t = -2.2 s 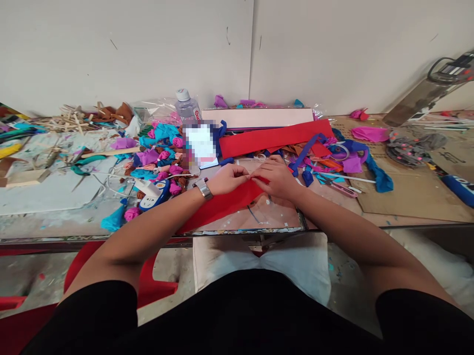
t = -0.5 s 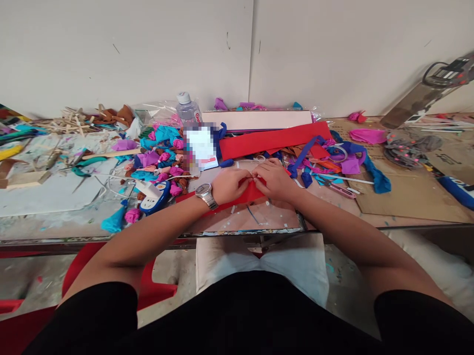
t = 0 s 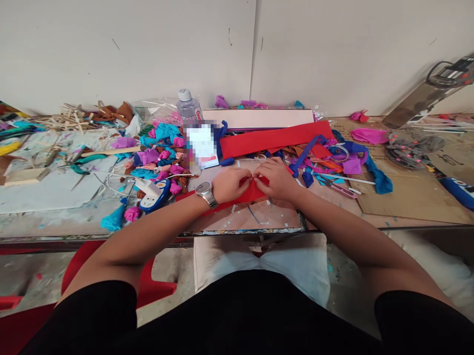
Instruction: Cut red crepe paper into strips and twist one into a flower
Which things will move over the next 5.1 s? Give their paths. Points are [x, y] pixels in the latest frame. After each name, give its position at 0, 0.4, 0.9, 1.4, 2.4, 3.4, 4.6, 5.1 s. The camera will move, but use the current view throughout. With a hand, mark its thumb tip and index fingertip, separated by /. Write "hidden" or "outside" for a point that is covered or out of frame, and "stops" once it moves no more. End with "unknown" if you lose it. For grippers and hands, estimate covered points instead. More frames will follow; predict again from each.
left hand: [249, 181]/[249, 183] [250, 183]/[250, 184] [247, 184]/[248, 184] [249, 182]/[248, 184] [248, 181]/[247, 185] [243, 178]/[246, 181] [241, 173]/[240, 181] [250, 176]/[248, 182]

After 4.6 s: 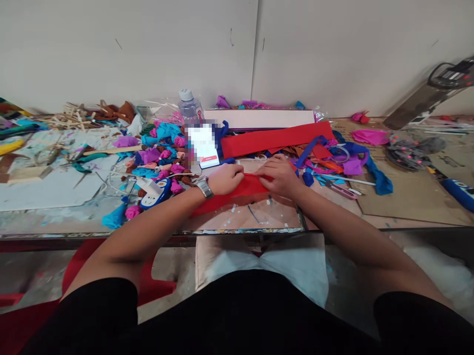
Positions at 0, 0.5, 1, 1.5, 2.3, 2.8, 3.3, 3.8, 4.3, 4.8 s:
left hand: [242, 173]/[240, 181] [250, 175]/[248, 181] [250, 175]/[248, 181] [251, 176]/[249, 180] stops

